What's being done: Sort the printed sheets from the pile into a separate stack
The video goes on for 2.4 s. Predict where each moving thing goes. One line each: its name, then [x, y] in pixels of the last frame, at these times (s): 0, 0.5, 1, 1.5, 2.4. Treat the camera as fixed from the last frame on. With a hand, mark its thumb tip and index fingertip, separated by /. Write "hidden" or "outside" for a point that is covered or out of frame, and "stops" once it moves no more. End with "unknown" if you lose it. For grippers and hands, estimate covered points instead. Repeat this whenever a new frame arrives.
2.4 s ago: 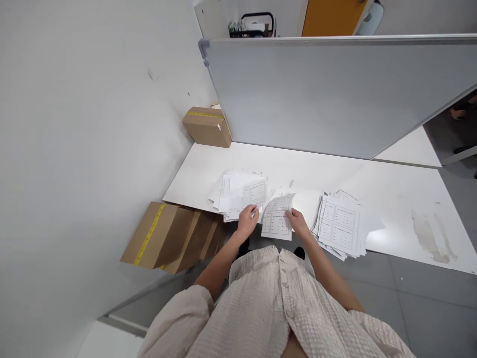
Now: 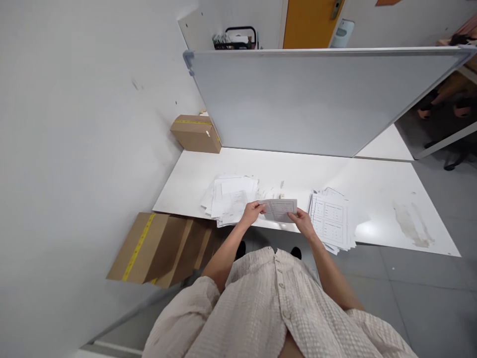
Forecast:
printed sheet with tables: [279, 210] [278, 214] [280, 211] [312, 234] [296, 228]
left hand: [265, 204]/[266, 208] [267, 210]/[270, 207] [267, 204]/[264, 210] [270, 215]/[273, 211] [278, 219]/[283, 209]
right hand: [289, 212]/[286, 209] [289, 215]/[287, 215] [292, 214]/[289, 212] [321, 230]/[319, 230] [303, 227]/[303, 227]

